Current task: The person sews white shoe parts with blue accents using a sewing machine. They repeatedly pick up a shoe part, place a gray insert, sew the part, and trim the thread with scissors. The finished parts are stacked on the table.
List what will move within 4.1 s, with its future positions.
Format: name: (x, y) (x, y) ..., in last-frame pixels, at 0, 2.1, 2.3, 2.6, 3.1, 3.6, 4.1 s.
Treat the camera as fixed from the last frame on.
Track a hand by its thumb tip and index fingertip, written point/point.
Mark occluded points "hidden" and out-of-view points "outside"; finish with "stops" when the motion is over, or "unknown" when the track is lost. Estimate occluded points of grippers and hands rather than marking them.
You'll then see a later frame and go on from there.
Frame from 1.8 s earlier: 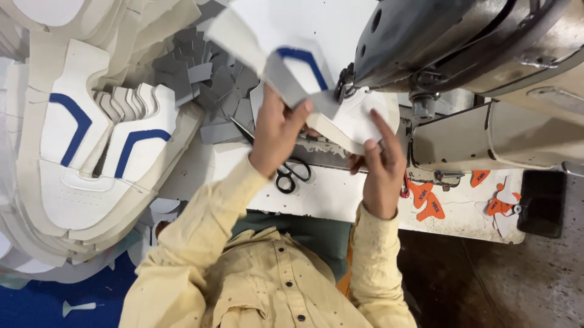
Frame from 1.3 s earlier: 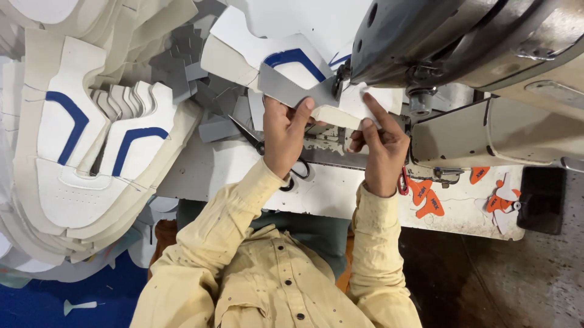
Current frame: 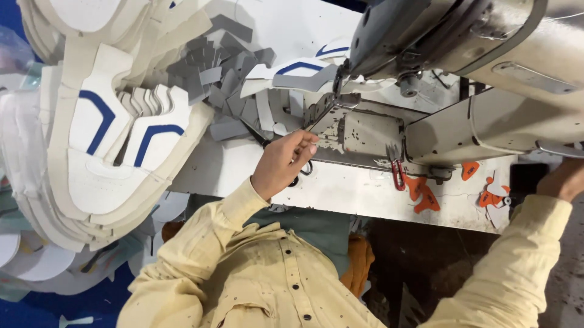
left hand: (315, 147)/(315, 140) (339, 145)/(330, 151) (332, 54)/(329, 64) outside/(342, 1) (297, 108)/(297, 106) (280, 216)/(283, 213) (339, 150)/(336, 155)

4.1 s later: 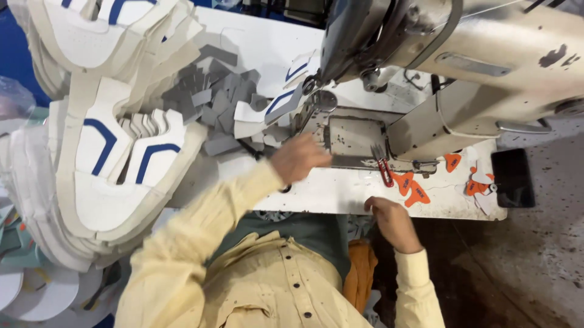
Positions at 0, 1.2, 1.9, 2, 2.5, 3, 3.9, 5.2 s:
black scissors: (255, 155) (255, 155) (255, 155) (255, 155) (296, 176) (301, 188) (288, 158) (310, 175)
left hand: (325, 159)/(324, 164) (320, 246)/(319, 252) (296, 202)/(296, 206) (285, 216)/(287, 216) (269, 187)/(274, 183) (288, 164)/(292, 160) (311, 114)/(308, 105) (315, 120)/(311, 109)
right hand: (378, 211)/(367, 205) (314, 179)/(301, 170) (363, 224)/(353, 222) (331, 205)/(325, 193) (328, 211)/(328, 207) (336, 228)/(311, 241) (326, 201)/(321, 187) (320, 196)/(323, 188)

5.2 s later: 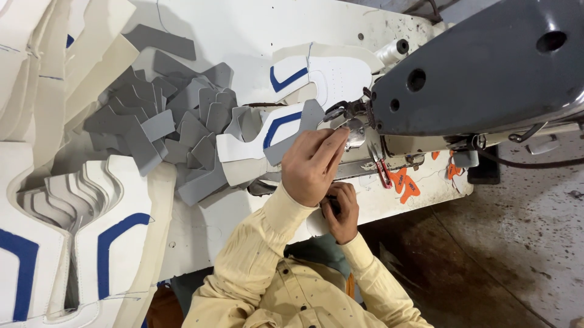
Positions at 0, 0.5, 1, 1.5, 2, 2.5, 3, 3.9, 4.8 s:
white shoe upper with blue accents and gray panel: (297, 105) (297, 105) (297, 105) (297, 105) (297, 105) (297, 105) (272, 153) (388, 250) (388, 250)
white shoe upper with blue accents: (68, 273) (68, 273) (68, 273) (68, 273) (68, 273) (68, 273) (68, 273) (68, 273) (51, 265)
left hand: (344, 140)/(344, 129) (343, 142)/(342, 132) (342, 140)/(342, 132) (343, 142)/(342, 132) (344, 141)/(345, 127) (350, 137)/(353, 126) (358, 98)/(340, 65) (276, 165)/(269, 130) (32, 278)/outside
right hand: (323, 201)/(326, 192) (323, 201)/(327, 193) (329, 204)/(326, 194) (366, 171)/(368, 163) (359, 132)/(367, 116) (415, 123)/(415, 111) (393, 167)/(394, 166) (377, 177)/(373, 173) (291, 244)/(284, 244)

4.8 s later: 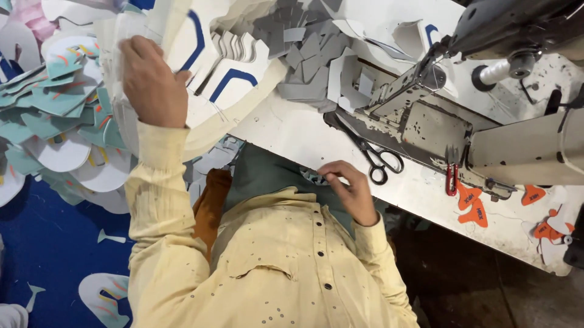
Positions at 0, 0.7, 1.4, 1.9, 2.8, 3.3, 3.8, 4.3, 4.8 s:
white shoe upper with blue accents: (201, 77) (381, 155) (364, 151) (360, 153) (360, 153) (370, 143) (366, 143) (390, 143) (356, 143)
gray insert piece: hidden hidden (332, 136) (333, 141) (333, 143) (346, 146) (342, 148) (365, 140) (351, 127)
left hand: (191, 76)/(151, 56) (350, 143)/(350, 135) (320, 136)/(325, 129) (328, 152)/(324, 124) (330, 154)/(327, 128) (345, 147)/(342, 142) (348, 138)/(338, 118) (384, 130)/(382, 114) (396, 103)/(394, 108)
right hand: (327, 175)/(322, 173) (371, 177)/(401, 158) (358, 161)/(363, 146) (359, 155)/(363, 134) (345, 165)/(363, 135) (357, 169)/(374, 139) (353, 173)/(371, 142) (356, 177)/(380, 164) (432, 91)/(439, 70)

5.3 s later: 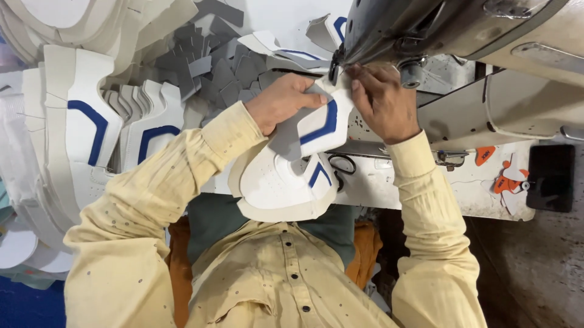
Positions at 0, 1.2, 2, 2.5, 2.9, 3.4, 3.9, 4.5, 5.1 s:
white shoe upper with blue accents: (297, 153) (345, 147) (337, 138) (340, 118) (344, 109) (327, 112) (307, 102) (321, 101) (332, 93)
gray insert piece: (287, 137) (329, 136) (323, 133) (327, 114) (331, 102) (325, 100) (314, 83) (322, 54) (304, 54)
left hand: (325, 101)/(328, 104) (328, 139)/(315, 117) (321, 130)/(317, 108) (325, 102)/(320, 83) (326, 91)/(322, 75) (326, 98)/(323, 67) (320, 80)/(331, 62) (317, 70)/(318, 44) (308, 77)/(301, 55)
right hand: (356, 83)/(353, 71) (351, 168)/(373, 130) (345, 159)/(376, 126) (348, 136)/(378, 105) (353, 126)/(380, 94) (338, 122)/(370, 97) (325, 105)/(363, 85) (358, 168)/(368, 144) (395, 139)/(409, 115)

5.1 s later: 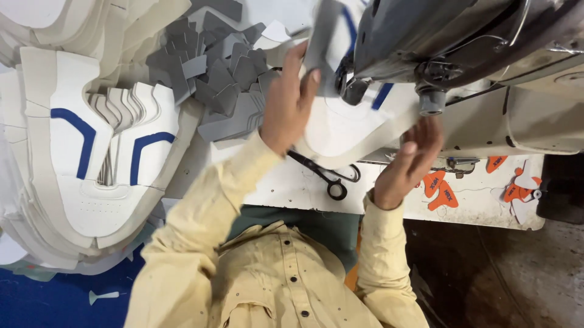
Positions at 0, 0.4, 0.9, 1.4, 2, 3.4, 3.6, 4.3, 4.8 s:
white shoe upper with blue accents and gray panel: (278, 36) (278, 36) (278, 36) outside (213, 47) (82, 38) stops
white shoe upper with blue accents: (351, 98) (350, 102) (345, 100) (325, 118) (325, 118) (325, 118) (339, 123) (311, 92) (299, 50)
gray insert piece: (320, 50) (310, 68) (306, 71) (293, 101) (293, 101) (293, 101) (311, 113) (296, 105) (295, 69)
black scissors: (321, 172) (321, 172) (321, 172) (314, 173) (291, 146) (285, 159) (315, 162) (321, 165) (321, 165)
left hand: (318, 71)/(311, 46) (319, 91)/(300, 66) (316, 94)/(301, 72) (262, 37)/(263, 25) (185, 39)/(197, 43) unknown
right hand: (411, 143)/(427, 117) (379, 124)/(390, 99) (394, 123)/(401, 97) (339, 193)/(338, 178) (294, 170)/(302, 174) (291, 187)/(298, 183) (335, 185)/(339, 174) (366, 119)/(371, 96) (378, 90)/(375, 76)

